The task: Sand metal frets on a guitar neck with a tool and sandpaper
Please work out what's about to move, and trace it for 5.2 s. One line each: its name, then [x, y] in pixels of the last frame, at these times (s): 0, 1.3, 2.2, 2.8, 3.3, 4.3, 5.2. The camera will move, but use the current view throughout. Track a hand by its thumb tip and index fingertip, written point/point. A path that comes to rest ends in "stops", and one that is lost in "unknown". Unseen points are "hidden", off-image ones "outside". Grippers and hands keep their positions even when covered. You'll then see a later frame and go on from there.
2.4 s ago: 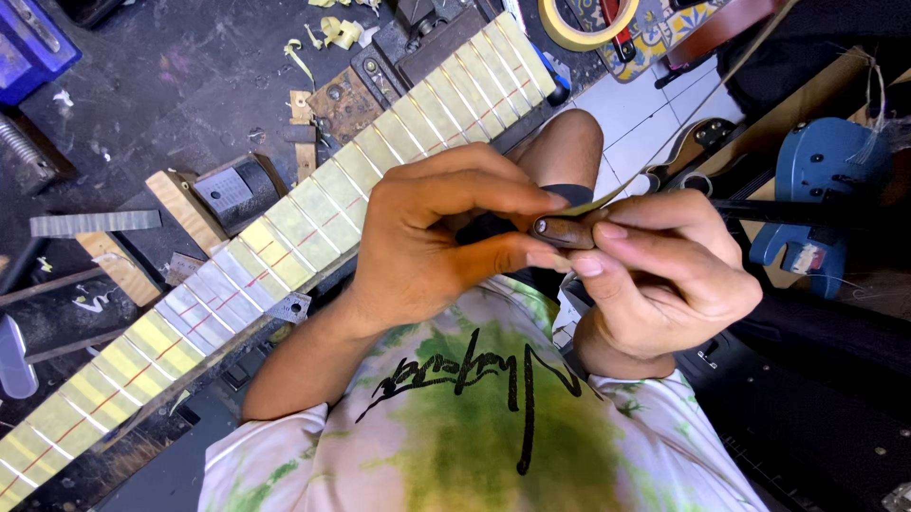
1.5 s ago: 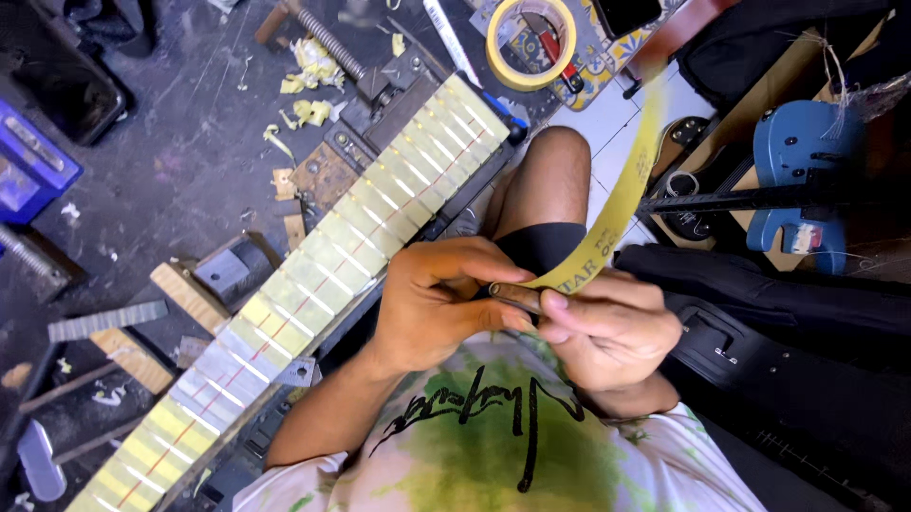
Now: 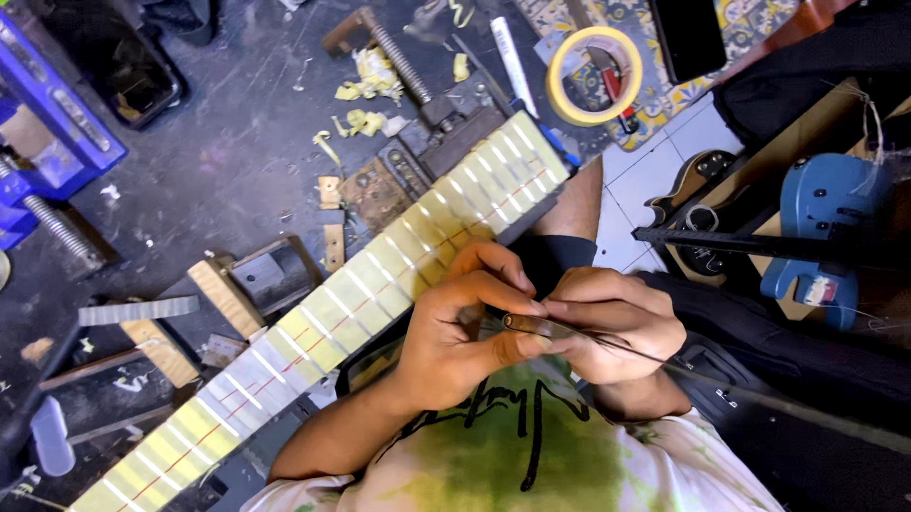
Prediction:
yellow-backed sandpaper strip: [697, 377] [742, 285] [723, 298] [727, 266] [710, 257] [721, 291] [721, 302]
small brown fret sanding tool: [535, 327] [564, 322] [556, 319] [552, 277] [556, 288] [569, 301] [560, 303]
left hand: [534, 337]/[533, 311] [570, 330]/[579, 307] [569, 336]/[562, 302] [569, 275]/[561, 268] [579, 304]/[562, 282] [574, 304]/[571, 274] [572, 307]/[567, 272]
right hand: [555, 340]/[557, 305] [591, 332]/[571, 306] [578, 328]/[560, 306] [584, 278]/[572, 288] [585, 294]/[565, 282] [589, 321]/[571, 281] [554, 305]/[564, 276]

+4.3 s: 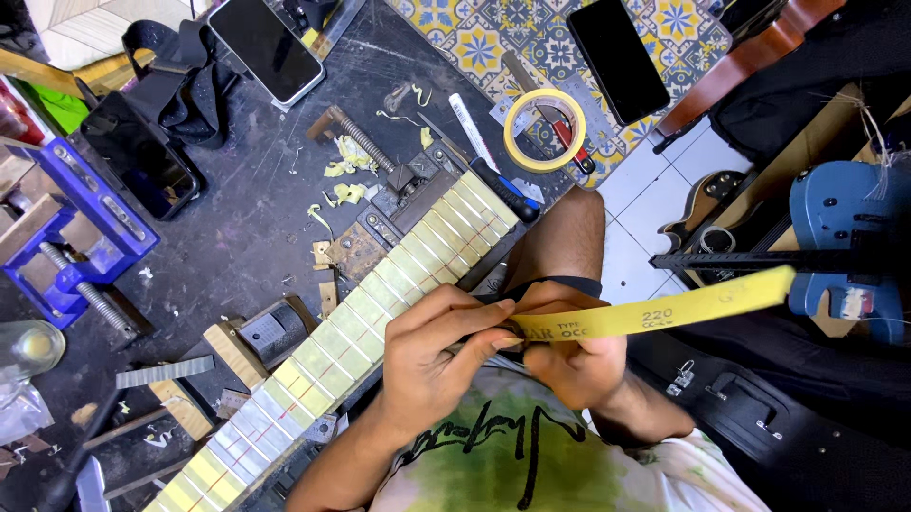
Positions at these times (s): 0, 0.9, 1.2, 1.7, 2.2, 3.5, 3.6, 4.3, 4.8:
yellow-backed sandpaper strip: [641, 316] [647, 326] [652, 334] [651, 332] [648, 378] [584, 418] [590, 415] [637, 322] [629, 311]
left hand: [507, 339]/[507, 311] [507, 341]/[504, 310] [502, 337]/[492, 299] [507, 330]/[501, 307] [511, 352]/[508, 320] [493, 340]/[501, 338] [499, 346]/[503, 338] [499, 348]/[488, 331] [501, 353]/[486, 335]
right hand: [530, 353]/[518, 318] [505, 341]/[512, 314] [504, 341]/[511, 313] [504, 368]/[511, 322] [524, 347]/[512, 323] [492, 346]/[486, 324] [493, 347]/[485, 325] [498, 344]/[498, 320] [499, 348]/[491, 325]

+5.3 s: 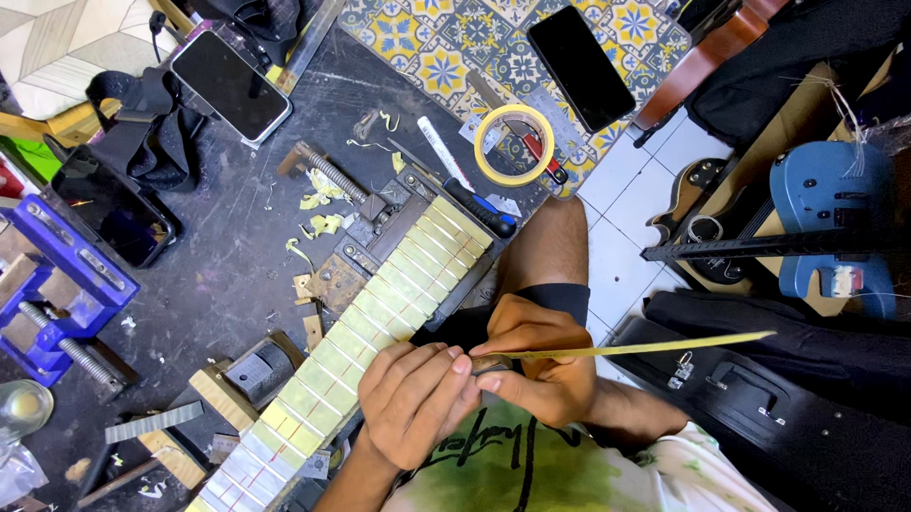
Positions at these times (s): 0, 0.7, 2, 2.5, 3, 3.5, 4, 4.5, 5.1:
yellow-backed sandpaper strip: [619, 350] [614, 346] [612, 309] [581, 298] [416, 300] [511, 334] [365, 278] [518, 358] [403, 305]
small brown fret sanding tool: [490, 366] [486, 364] [508, 257] [499, 252] [486, 245] [474, 237] [483, 245] [491, 251] hidden
left hand: [482, 379]/[465, 360] [480, 373]/[461, 360] [421, 328]/[385, 298] [418, 323]/[391, 296] [412, 332]/[381, 299] [418, 321]/[386, 291] [425, 328]/[376, 294] [429, 320]/[389, 294] [417, 318]/[396, 293]
right hand: [481, 374]/[473, 350] [474, 375]/[467, 346] [498, 256]/[505, 242] [491, 249]/[494, 241] [436, 198]/[438, 199] [466, 236]/[471, 231] [455, 209]/[438, 199] [488, 248]/[492, 241] [467, 223]/[454, 211]

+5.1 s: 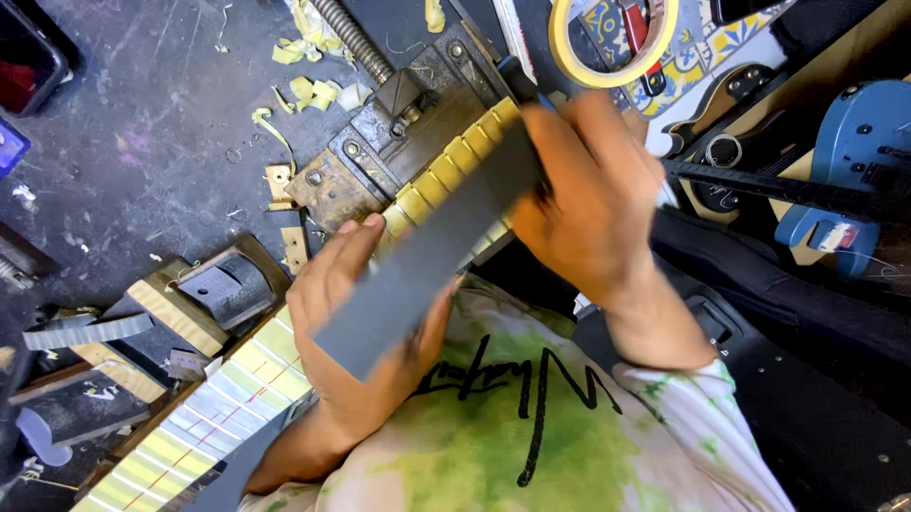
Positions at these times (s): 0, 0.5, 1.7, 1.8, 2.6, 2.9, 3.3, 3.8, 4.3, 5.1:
yellow-backed sandpaper strip: [427, 256] [445, 274] [382, 193] [412, 235] [401, 207] [521, 323] [406, 213] [522, 329] [400, 214] [391, 195]
left hand: [441, 271]/[418, 235] [456, 276]/[408, 244] [457, 276]/[414, 235] [457, 275]/[403, 238] [459, 281]/[420, 240] [456, 273]/[417, 239] [458, 280]/[412, 248] [456, 275]/[418, 241] [460, 281]/[421, 246] [459, 284]/[421, 248]
right hand: [538, 154]/[524, 132] [526, 148]/[525, 139] [520, 128]/[512, 106] [537, 168]/[527, 127] [536, 152]/[513, 112] [553, 197]/[558, 185] [541, 150]/[519, 114] [558, 201]/[566, 191] [540, 155]/[521, 126] [532, 131]/[525, 122]

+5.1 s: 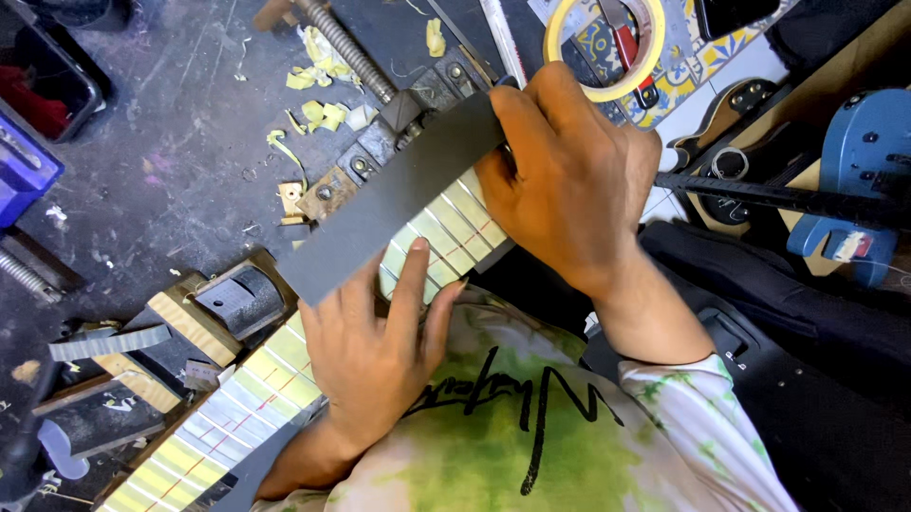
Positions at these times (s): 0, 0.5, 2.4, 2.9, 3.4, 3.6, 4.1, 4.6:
yellow-backed sandpaper strip: [391, 202] [499, 313] [741, 378] [740, 382] [692, 377] [688, 401] [653, 480] outside
small brown fret sanding tool: hidden [549, 196] [609, 314] [601, 316] [598, 323] [554, 335] [498, 427] [470, 479]
right hand: [524, 138]/[516, 129] [543, 190]/[552, 179] [591, 310]/[598, 297] [581, 309]/[587, 298] [586, 318]/[586, 297] [544, 332]/[548, 311] [491, 439]/[486, 402] [457, 472]/[462, 462]

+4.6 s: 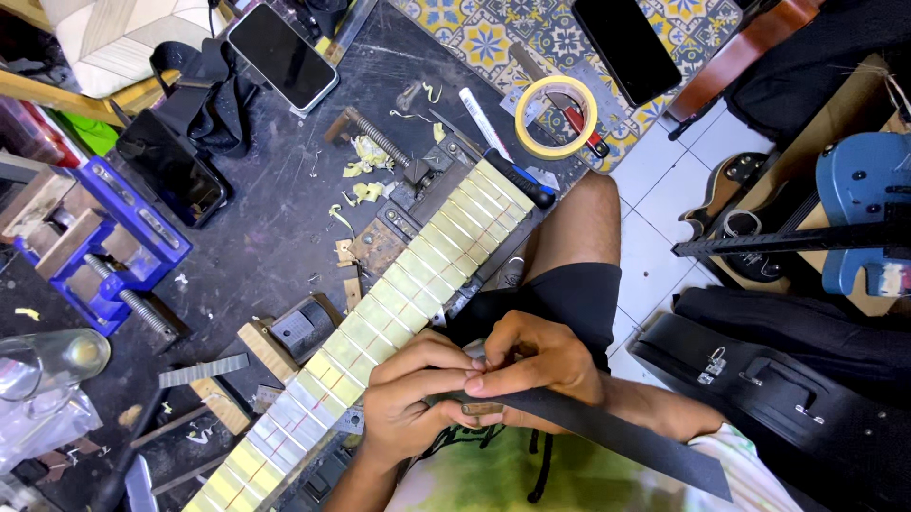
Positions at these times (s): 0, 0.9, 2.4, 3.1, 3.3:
yellow-backed sandpaper strip: [598, 427] [652, 401] [618, 266] [599, 357] [596, 362]
small brown fret sanding tool: [481, 407] [520, 397] [526, 311] [508, 333] [505, 340]
left hand: [471, 413]/[479, 379] [508, 412]/[508, 378] [520, 313]/[511, 297] [506, 338]/[499, 325] [503, 362]/[489, 321]
right hand: [473, 414]/[472, 386] [531, 407]/[521, 380] [552, 304]/[539, 301] [507, 350]/[516, 326] [504, 347]/[511, 325]

